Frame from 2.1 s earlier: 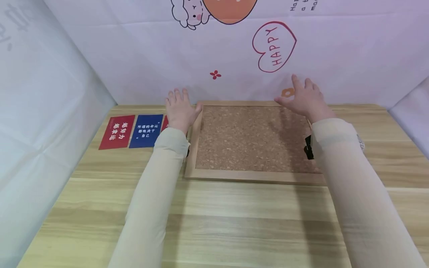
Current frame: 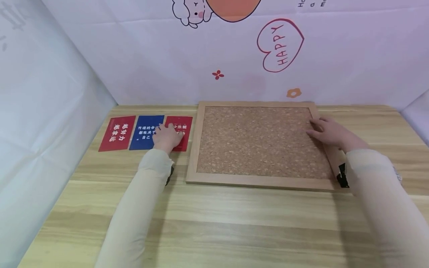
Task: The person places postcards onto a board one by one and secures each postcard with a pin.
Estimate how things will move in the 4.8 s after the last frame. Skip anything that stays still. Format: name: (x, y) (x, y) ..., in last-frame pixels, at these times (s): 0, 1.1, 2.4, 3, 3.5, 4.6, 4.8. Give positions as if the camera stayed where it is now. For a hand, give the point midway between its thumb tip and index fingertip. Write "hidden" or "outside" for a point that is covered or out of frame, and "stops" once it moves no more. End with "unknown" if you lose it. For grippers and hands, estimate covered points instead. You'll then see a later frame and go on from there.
red postcard with horizontal white text: (177, 133) (178, 133) (179, 133) (179, 133) (179, 132) (180, 121) (184, 121)
left hand: (180, 129) (181, 130) (180, 129) (179, 128) (181, 125) (174, 108) (178, 106)

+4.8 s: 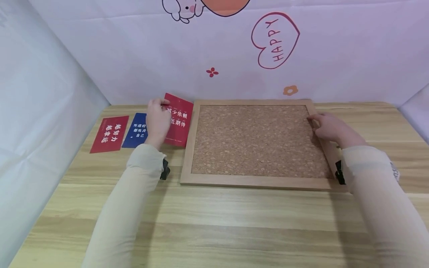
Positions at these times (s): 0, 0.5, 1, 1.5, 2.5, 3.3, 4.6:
red postcard with horizontal white text: (176, 121) (188, 122) (205, 136) (208, 139) (209, 139) (211, 141) (212, 141)
left hand: (171, 105) (181, 107) (201, 122) (205, 125) (205, 125) (207, 125) (209, 126)

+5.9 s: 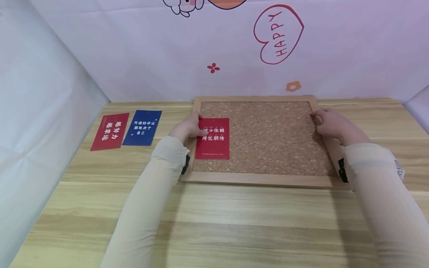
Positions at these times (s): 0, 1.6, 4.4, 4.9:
right hand: (320, 119) (335, 116) (344, 136) unknown

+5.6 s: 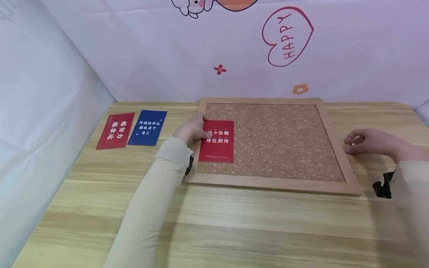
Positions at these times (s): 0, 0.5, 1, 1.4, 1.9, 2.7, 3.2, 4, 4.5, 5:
small metal push pin: (353, 143) hidden hidden hidden (340, 131) (325, 110) (302, 111) (279, 115) (268, 114) (251, 113)
right hand: (350, 147) (347, 143) (346, 140) (345, 140) (348, 132) (328, 110) (305, 111) (284, 114) (272, 113) (256, 113)

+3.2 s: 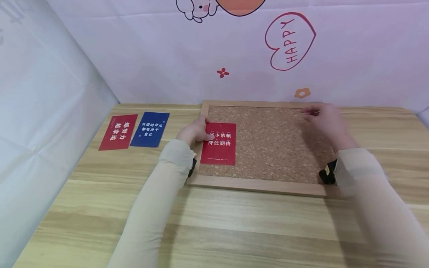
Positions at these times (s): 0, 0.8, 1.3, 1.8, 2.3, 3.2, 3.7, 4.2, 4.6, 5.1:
small metal push pin: (304, 114) (281, 118) (270, 117) (254, 116) (238, 119) (220, 128) (218, 132) (216, 134) stops
right hand: (307, 114) (286, 117) (274, 116) (258, 116) (241, 120) (225, 129) (223, 132) (221, 134) stops

